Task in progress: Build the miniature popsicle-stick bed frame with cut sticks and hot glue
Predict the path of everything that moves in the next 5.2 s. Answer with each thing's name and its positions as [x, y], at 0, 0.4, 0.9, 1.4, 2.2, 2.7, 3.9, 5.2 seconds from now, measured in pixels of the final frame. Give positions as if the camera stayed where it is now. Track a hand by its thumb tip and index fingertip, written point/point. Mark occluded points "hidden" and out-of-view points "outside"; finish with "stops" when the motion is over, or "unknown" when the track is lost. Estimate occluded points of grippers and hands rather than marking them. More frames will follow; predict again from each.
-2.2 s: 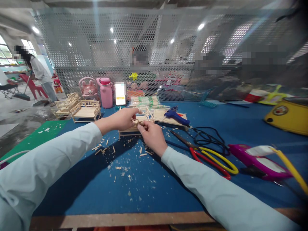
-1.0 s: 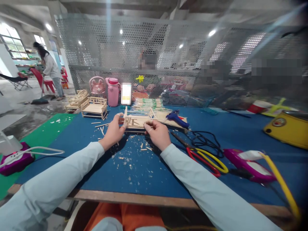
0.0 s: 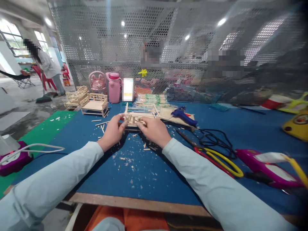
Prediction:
short wooden stick: [132, 120] [133, 120] [133, 119] [133, 119] [134, 120] [137, 122] [141, 122] [141, 121]
left hand: [126, 122]/[127, 117] [127, 123]/[126, 117] [127, 123]/[128, 117] [127, 123]/[127, 117] [129, 123]/[124, 110] [137, 124]/[143, 106] [138, 123]/[144, 109] [139, 122]/[143, 110]
right hand: [138, 122]/[139, 123] [139, 123]/[137, 124] [139, 122]/[138, 124] [139, 122]/[137, 123] [139, 123]/[139, 126] [138, 124]/[138, 125] [145, 125]/[144, 126] [144, 123]/[142, 126]

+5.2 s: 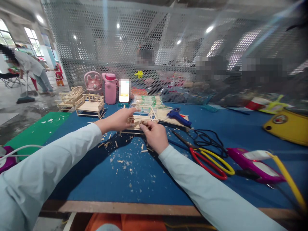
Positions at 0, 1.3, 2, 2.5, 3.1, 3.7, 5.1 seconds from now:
left hand: [136, 124]/[140, 111] [134, 125]/[141, 112] [114, 115]/[114, 109] [118, 119]/[118, 119] [116, 118]/[117, 121] [122, 124]/[123, 121] [123, 125]/[122, 121]

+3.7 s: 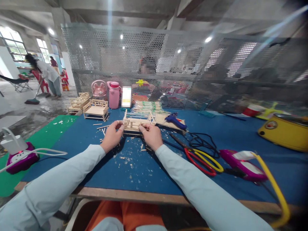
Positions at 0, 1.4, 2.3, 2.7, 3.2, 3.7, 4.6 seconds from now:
short wooden stick: [135, 124] [135, 124] [136, 125] [136, 125] [149, 129] [141, 146] [143, 141]
dark-handled cutting pliers: [172, 129] [172, 129] [172, 129] [172, 129] [172, 129] [172, 129] [182, 132]
left hand: [125, 126]/[125, 124] [125, 127]/[125, 124] [125, 127]/[125, 124] [126, 127]/[125, 124] [125, 127]/[123, 121] [144, 144]/[144, 147] [146, 139]/[145, 142]
right hand: [140, 126]/[138, 128] [140, 126]/[138, 128] [140, 126]/[138, 128] [140, 126]/[138, 128] [148, 130]/[146, 131] [140, 149]/[141, 135] [181, 139]/[183, 145]

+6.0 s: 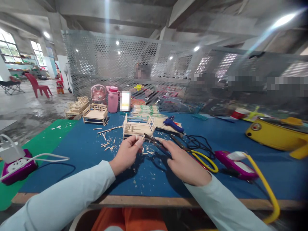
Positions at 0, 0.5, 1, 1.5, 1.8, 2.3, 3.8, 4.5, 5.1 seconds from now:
short wooden stick: [143, 137] [143, 137] [143, 140] [147, 144] [147, 142] [148, 143] [138, 135] [141, 129] [137, 129]
dark-handled cutting pliers: [158, 143] [157, 144] [157, 145] [154, 152] [153, 151] [151, 149] [170, 134] stops
left hand: [147, 138]/[143, 145] [146, 139]/[142, 146] [143, 137]/[145, 145] [145, 141]/[143, 157] [145, 141]/[140, 157] [145, 141]/[137, 157] [141, 143]/[140, 129] [121, 129]/[119, 123] [124, 132]/[123, 126]
right hand: [171, 159]/[154, 138] [169, 160]/[152, 140] [168, 158]/[153, 142] [163, 162]/[150, 147] [161, 161]/[149, 147] [160, 158]/[154, 149] [136, 142]/[136, 143] [145, 131]/[143, 131] [142, 131]/[140, 132]

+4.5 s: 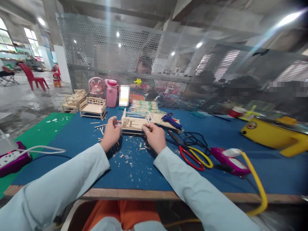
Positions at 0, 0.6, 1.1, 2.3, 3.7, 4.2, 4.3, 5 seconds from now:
left hand: [119, 124]/[117, 117] [122, 127]/[121, 121] [124, 127]/[123, 122] [124, 128]/[123, 122] [124, 129]/[123, 122] [124, 129]/[123, 122] [124, 129]/[123, 122] [135, 133]/[136, 127]

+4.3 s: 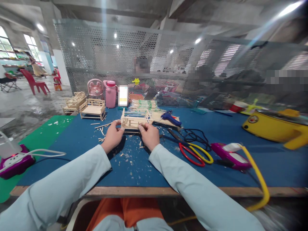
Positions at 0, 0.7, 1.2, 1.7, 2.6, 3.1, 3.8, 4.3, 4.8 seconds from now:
short wooden stick: [135, 124] [135, 126] [131, 129] [131, 130] [138, 132] [140, 134] [142, 133] [140, 137] [140, 137]
dark-handled cutting pliers: [168, 128] [168, 128] [168, 128] [168, 128] [161, 140] [164, 142] [164, 142] hidden hidden
scissors with red and yellow handles: [188, 148] [188, 148] [188, 148] [188, 148] [188, 148] [180, 145] [165, 140] [157, 146] [157, 145]
left hand: [124, 129]/[123, 122] [134, 132]/[135, 126] [132, 127]/[132, 128] [133, 131]/[132, 132] [140, 132]/[137, 138] [143, 136]/[140, 140] [143, 135]/[141, 135] [145, 138]/[141, 141] [145, 140]/[145, 139]
right hand: [139, 125]/[138, 127] [138, 126]/[137, 126] [138, 132]/[133, 133] [147, 125]/[144, 124] [171, 143]/[170, 144] unknown

